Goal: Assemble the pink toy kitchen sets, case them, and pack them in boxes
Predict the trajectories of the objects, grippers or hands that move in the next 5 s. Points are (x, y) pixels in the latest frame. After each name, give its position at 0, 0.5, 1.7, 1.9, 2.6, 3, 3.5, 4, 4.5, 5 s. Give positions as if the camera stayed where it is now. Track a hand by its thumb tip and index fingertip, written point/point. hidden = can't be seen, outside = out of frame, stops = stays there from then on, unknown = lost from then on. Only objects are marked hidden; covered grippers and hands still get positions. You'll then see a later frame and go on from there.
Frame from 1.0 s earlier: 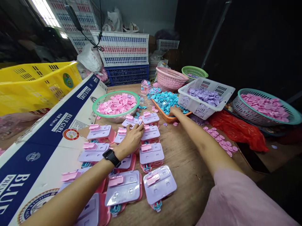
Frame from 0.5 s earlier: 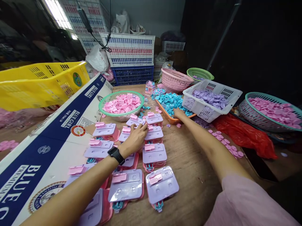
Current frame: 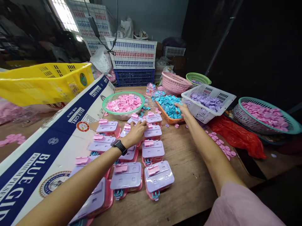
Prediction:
handful of blue plastic toy pieces: (178, 105) (139, 118) hidden hidden hidden (122, 133) (118, 139) hidden hidden hidden
small blue plastic toy piece: hidden (129, 113) (109, 119) hidden hidden hidden (105, 126) stops
small blue plastic toy piece: hidden hidden hidden hidden hidden (104, 134) (103, 140) (108, 137) (108, 137) hidden
left hand: (141, 133)/(147, 132) (133, 116)/(132, 116) (103, 131)/(111, 129) (104, 131)/(113, 129) (110, 131)/(113, 128) (100, 140)/(104, 138) (96, 139)/(102, 138) (95, 149)/(109, 144) (96, 149)/(111, 144) (100, 149)/(107, 147)
right hand: (171, 104)/(174, 104) (126, 117)/(137, 118) (113, 122)/(112, 118) (114, 118)/(116, 117) unknown

